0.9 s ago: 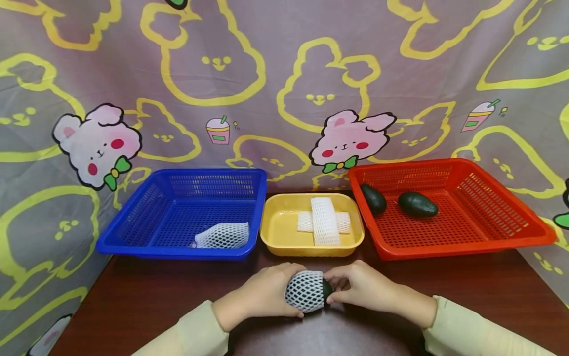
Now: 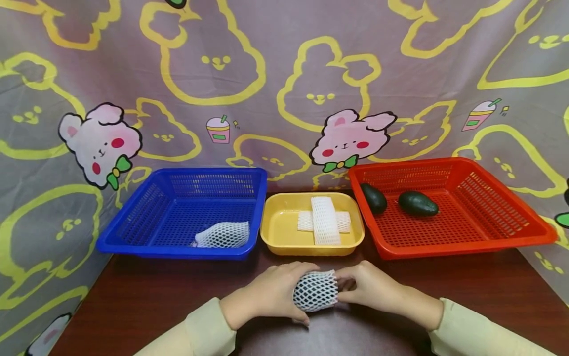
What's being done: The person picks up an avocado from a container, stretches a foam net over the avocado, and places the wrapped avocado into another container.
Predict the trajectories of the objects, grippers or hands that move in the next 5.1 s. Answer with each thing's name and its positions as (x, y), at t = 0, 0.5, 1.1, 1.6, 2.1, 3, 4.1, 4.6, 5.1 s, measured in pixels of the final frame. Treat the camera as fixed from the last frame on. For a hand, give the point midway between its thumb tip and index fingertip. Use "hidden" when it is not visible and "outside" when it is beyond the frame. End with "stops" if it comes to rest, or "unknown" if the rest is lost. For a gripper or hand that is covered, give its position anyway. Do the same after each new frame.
dark green avocado: (312, 292) (307, 288) (304, 288) (303, 287) (301, 285) (304, 286) (304, 285) (304, 279) (310, 280)
white foam net: (314, 291) (305, 288) (307, 289) (306, 288) (304, 285) (307, 287) (307, 286) (307, 279) (313, 280)
left hand: (315, 294) (294, 288) (300, 292) (300, 292) (296, 287) (301, 287) (300, 286) (301, 281) (307, 281)
right hand: (331, 296) (330, 297) (333, 300) (331, 299) (334, 294) (352, 284) (380, 259) (392, 246) (398, 237)

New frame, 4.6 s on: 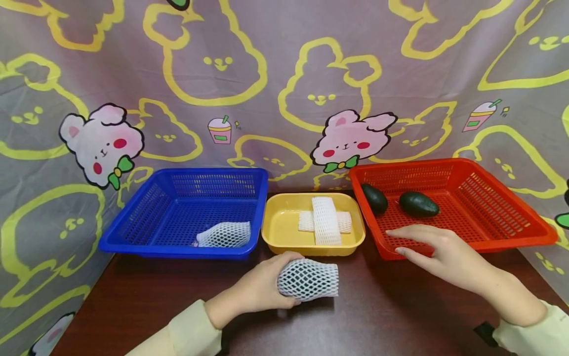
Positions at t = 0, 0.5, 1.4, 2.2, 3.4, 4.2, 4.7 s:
dark green avocado: (305, 279) (310, 280) (293, 252) (244, 218) (190, 217) stops
white foam net: (308, 279) (314, 280) (297, 252) (248, 217) (194, 215) stops
left hand: (302, 281) (308, 281) (293, 254) (244, 220) (187, 219) (185, 223) (180, 223)
right hand: (393, 246) (399, 237) (410, 223) (415, 219) (418, 208) (418, 198) (415, 196)

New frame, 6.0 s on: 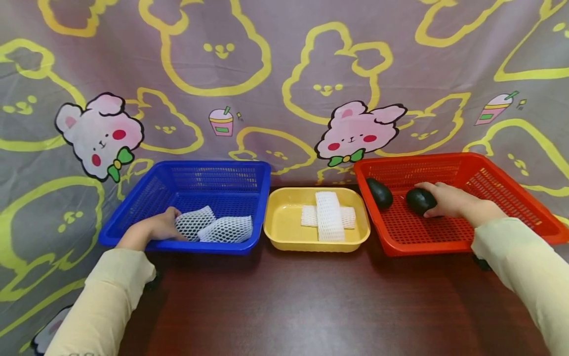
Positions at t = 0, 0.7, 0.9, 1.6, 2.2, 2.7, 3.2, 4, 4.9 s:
dark green avocado: (421, 201) (422, 204) (423, 206) (428, 206) (436, 200) (440, 197) (432, 205) (401, 232) (357, 266)
left hand: (181, 230) (184, 227) (184, 227) (191, 220) (214, 209) (232, 207) (245, 211) (278, 211) (297, 220)
right hand: (421, 202) (419, 205) (421, 211) (423, 210) (428, 203) (430, 198) (420, 206) (388, 234) (345, 269)

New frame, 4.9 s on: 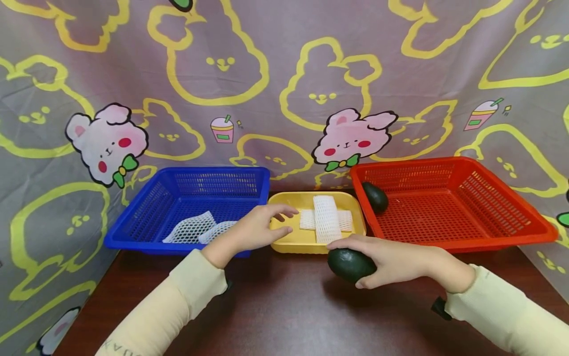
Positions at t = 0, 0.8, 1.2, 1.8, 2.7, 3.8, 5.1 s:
dark green avocado: (351, 264) (333, 292) (329, 297) (328, 299) (326, 297) stops
left hand: (295, 223) (306, 225) (313, 223) (320, 221) (326, 214) (324, 207) (323, 194)
right hand: (341, 268) (326, 295) (323, 301) (322, 303) (319, 298) (318, 296) (322, 291)

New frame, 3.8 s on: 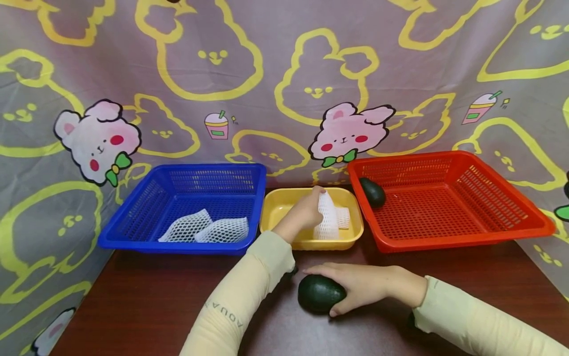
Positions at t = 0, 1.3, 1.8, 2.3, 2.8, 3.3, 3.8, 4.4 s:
white foam net: (326, 215) (324, 208) (316, 209) (307, 223) (309, 237) (307, 240) (307, 238) (304, 245)
left hand: (321, 203) (320, 191) (313, 191) (307, 209) (307, 223) (302, 225) (306, 231) (314, 242)
right hand: (316, 293) (320, 288) (327, 271) (334, 241) (337, 223) (335, 230) (326, 242) (315, 255)

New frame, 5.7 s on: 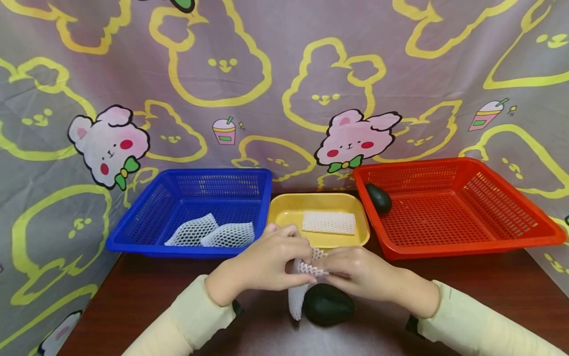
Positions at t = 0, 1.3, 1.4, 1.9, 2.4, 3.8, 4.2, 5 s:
white foam net: (302, 281) (300, 287) (301, 289) (307, 291) (302, 290) (302, 282) (302, 267) (286, 273)
left hand: (312, 278) (302, 281) (305, 281) (306, 300) (283, 291) (311, 265) (312, 261) (298, 274)
right hand: (313, 278) (318, 291) (321, 291) (314, 288) (320, 296) (319, 286) (319, 281) (318, 281)

